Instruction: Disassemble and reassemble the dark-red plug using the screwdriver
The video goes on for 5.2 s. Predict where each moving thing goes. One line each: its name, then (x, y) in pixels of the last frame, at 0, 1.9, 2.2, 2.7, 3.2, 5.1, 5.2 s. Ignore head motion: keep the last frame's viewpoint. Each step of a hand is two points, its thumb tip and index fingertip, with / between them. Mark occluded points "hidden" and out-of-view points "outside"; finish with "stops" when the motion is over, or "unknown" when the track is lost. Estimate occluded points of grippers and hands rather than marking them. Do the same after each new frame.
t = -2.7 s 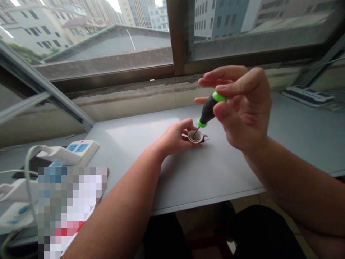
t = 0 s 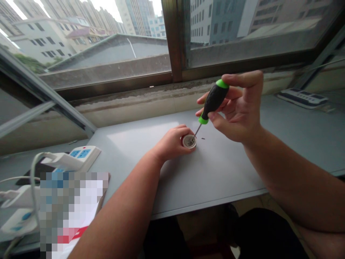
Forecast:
green and black screwdriver: (209, 111) (198, 127) (195, 127) (201, 126) (198, 123) hidden (200, 124)
right hand: (206, 121)/(224, 85) (196, 138)/(206, 120) (196, 133)/(203, 121) (200, 127)/(210, 113) (199, 123)/(209, 112) unknown

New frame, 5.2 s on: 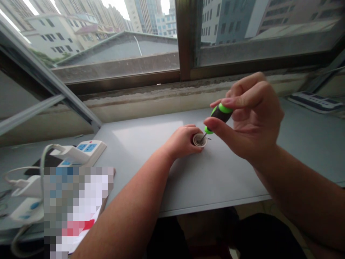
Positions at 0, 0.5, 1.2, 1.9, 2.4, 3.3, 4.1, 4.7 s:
green and black screwdriver: (213, 122) (213, 122) (210, 124) (258, 81) (235, 112) (230, 133) (245, 148) (245, 148)
dark-red plug with white lamp socket: (199, 141) (199, 141) (200, 141) (198, 135) (194, 129) (192, 132) (192, 135) (192, 135)
left hand: (201, 147)/(202, 141) (200, 147)/(202, 141) (200, 147)/(200, 143) (197, 143)/(195, 136) (200, 139)/(194, 127) (202, 134)/(194, 130) (196, 136)/(197, 128) (198, 138)/(197, 129)
right hand: (207, 127)/(225, 114) (210, 123)/(226, 112) (206, 128)/(219, 112) (258, 79)/(308, 40) (218, 101)/(223, 88) (208, 126)/(207, 122) (210, 137)/(206, 139) (211, 137)/(206, 139)

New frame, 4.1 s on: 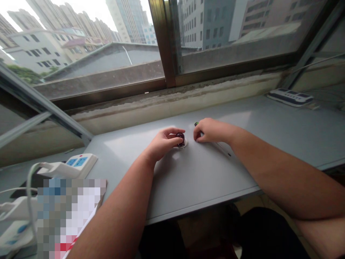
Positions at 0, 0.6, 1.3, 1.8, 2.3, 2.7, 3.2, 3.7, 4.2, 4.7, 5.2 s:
dark-red plug with white lamp socket: (181, 140) (181, 140) (181, 138) (183, 128) (183, 126) (184, 127) (184, 128) (185, 126) (183, 121) (186, 124) (186, 125)
left hand: (184, 141)/(185, 133) (186, 142)/(185, 133) (179, 134)/(174, 125) (183, 135)/(180, 124) (180, 131)/(179, 124) (180, 131)/(177, 129) (182, 132)/(178, 132) (183, 131)/(179, 128) (182, 129)/(178, 124) (183, 133)/(180, 127) (183, 133)/(180, 126)
right hand: (199, 140)/(195, 142) (200, 140)/(196, 142) (184, 142)/(178, 134) (185, 129)/(183, 122) (184, 133)/(178, 120) (182, 134)/(177, 121) (183, 133)/(180, 123) (184, 132)/(179, 122) (185, 138)/(182, 113) (185, 137)/(184, 117) (185, 139)/(182, 118)

